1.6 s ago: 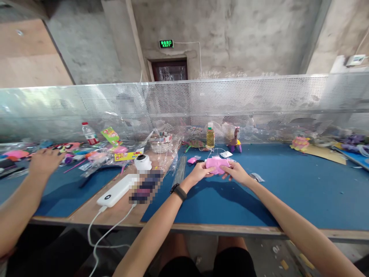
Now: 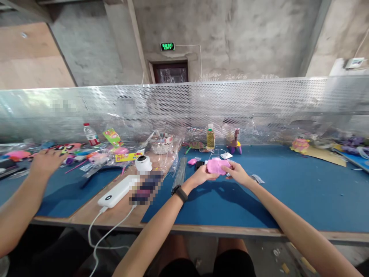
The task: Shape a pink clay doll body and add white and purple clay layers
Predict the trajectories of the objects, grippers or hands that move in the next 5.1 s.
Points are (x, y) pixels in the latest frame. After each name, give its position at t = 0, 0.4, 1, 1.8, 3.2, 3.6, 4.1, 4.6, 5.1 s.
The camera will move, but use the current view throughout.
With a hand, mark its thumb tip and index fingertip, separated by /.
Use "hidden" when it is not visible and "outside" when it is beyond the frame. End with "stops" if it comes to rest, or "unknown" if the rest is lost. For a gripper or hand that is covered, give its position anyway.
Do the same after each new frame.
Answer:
left hand: (221, 176)/(220, 169) (221, 175)/(220, 169) (220, 171)/(218, 170) (217, 166)/(217, 168) (216, 164)/(215, 162) (220, 169)/(215, 164) (217, 165)/(216, 166) (219, 170)/(217, 166) (220, 172)/(217, 166)

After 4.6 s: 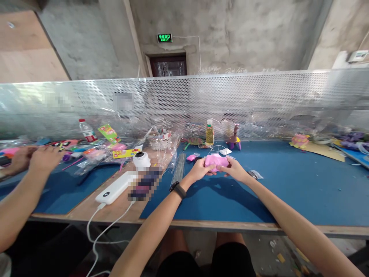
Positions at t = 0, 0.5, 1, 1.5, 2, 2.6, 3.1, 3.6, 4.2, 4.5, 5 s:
flattened pink clay sheet: (216, 162) (217, 162) (216, 164) (215, 166) (214, 167) (214, 169) (215, 169) (220, 177) (221, 181) stops
packet of pale peach clay: hidden hidden hidden hidden hidden hidden hidden (200, 167) (206, 160) (213, 164) (214, 161)
left hand: (218, 166)/(216, 162) (219, 168)/(216, 162) (219, 167)/(217, 164) (218, 168)/(215, 167) (217, 165)/(215, 166) (217, 165)/(215, 167) (215, 162)/(215, 163) (207, 170)/(205, 163) (212, 164)/(210, 158) (217, 170)/(215, 158) (213, 163)/(212, 159)
right hand: (217, 168)/(219, 165) (218, 166)/(220, 163) (218, 169)/(220, 167) (217, 170)/(220, 170) (217, 169)/(219, 170) (218, 165)/(221, 168) (220, 162)/(219, 166) (220, 162)/(222, 171) (225, 161)/(227, 167) (222, 163)/(220, 165) (219, 168)/(221, 173)

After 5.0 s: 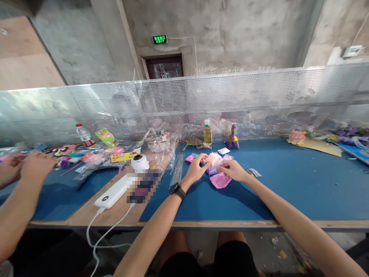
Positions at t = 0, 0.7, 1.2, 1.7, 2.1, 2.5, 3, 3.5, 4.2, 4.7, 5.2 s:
packet of pale peach clay: (213, 161) (213, 168) (213, 171) hidden hidden hidden hidden hidden (217, 161) (218, 162) (213, 162)
left hand: (212, 163)/(210, 158) (216, 169)/(218, 171) (219, 170)/(220, 174) (214, 172)/(216, 173) (214, 173)/(214, 175) (216, 174)/(217, 176) (216, 170)/(215, 175) (215, 170)/(213, 176) (216, 172)/(215, 177) (215, 170)/(212, 176) (218, 169)/(215, 159)
right hand: (217, 168)/(220, 173) (215, 172)/(220, 175) (216, 174)/(220, 175) (219, 174)/(218, 175) (218, 173)/(219, 173) (220, 172)/(219, 174) (220, 170)/(221, 174) (220, 171)/(221, 175) (221, 172)/(221, 173) (225, 166)/(228, 171) (222, 165)/(223, 163)

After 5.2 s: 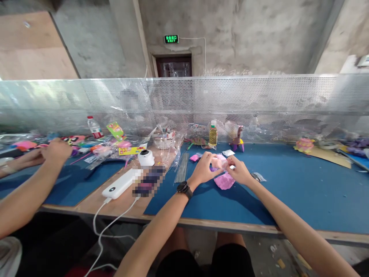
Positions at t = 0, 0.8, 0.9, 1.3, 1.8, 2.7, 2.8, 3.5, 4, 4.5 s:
packet of pale peach clay: (217, 162) (214, 163) (214, 164) (215, 166) (217, 163) (217, 170) (218, 170) (216, 170) (215, 167) (215, 164)
left hand: (222, 170)/(220, 160) (218, 165)/(217, 166) (218, 165)/(215, 168) (220, 169)/(219, 165) (220, 169)/(218, 160) (222, 172)/(221, 168) (221, 171)/(221, 170) (218, 161)/(213, 177) (216, 158)/(213, 170) (218, 162)/(215, 160)
right hand: (227, 166)/(228, 165) (223, 168)/(221, 168) (222, 168)/(220, 169) (222, 168)/(221, 167) (223, 168)/(227, 168) (223, 170)/(225, 169) (222, 171)/(225, 170) (221, 171)/(225, 170) (221, 169)/(222, 167) (223, 165)/(221, 162)

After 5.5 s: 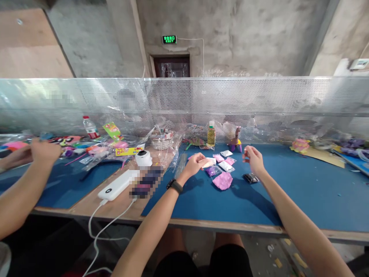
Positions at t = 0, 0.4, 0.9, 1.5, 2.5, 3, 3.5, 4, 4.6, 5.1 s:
packet of pale peach clay: (208, 162) (207, 178) (207, 178) (206, 180) (209, 176) (208, 176) (211, 171) (213, 169) (214, 166) (213, 163)
left hand: (209, 161)/(206, 163) (210, 171)/(207, 174) (215, 168)/(209, 175) (211, 162)/(204, 175) (209, 158)/(205, 171) (209, 156)/(207, 173) unknown
right hand: (242, 148)/(239, 153) (219, 169)/(217, 169) (222, 165)/(221, 170) (221, 176)/(220, 177) (215, 175)/(213, 171) (213, 179)/(211, 175) (218, 169)/(215, 166) (219, 169)/(217, 169) (219, 169)/(217, 164) (222, 167)/(218, 161)

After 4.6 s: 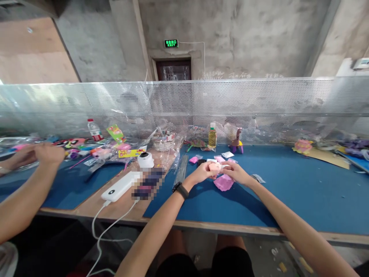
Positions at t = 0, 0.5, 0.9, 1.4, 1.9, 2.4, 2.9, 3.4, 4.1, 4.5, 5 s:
packet of pale peach clay: (215, 167) (215, 164) (214, 166) (217, 167) (216, 167) (216, 172) (211, 161) (214, 163) (216, 165) (215, 167) (217, 162)
left hand: (221, 174)/(219, 167) (217, 168)/(217, 165) (221, 171)/(219, 170) (219, 163)/(222, 174) (217, 164)/(217, 165) (220, 169)/(214, 176) (211, 158)/(208, 163) (215, 162)/(210, 163) (215, 160)/(216, 167) (217, 162)/(216, 169) (214, 160)/(214, 161)
right hand: (221, 170)/(218, 166) (223, 168)/(219, 162) (220, 172)/(218, 165) (221, 168)/(218, 163) (222, 169)/(219, 162) (217, 174)/(216, 173) (235, 156)/(236, 161) (225, 162)/(221, 161) (220, 167)/(223, 172) (220, 170)/(224, 174) (224, 164)/(223, 166)

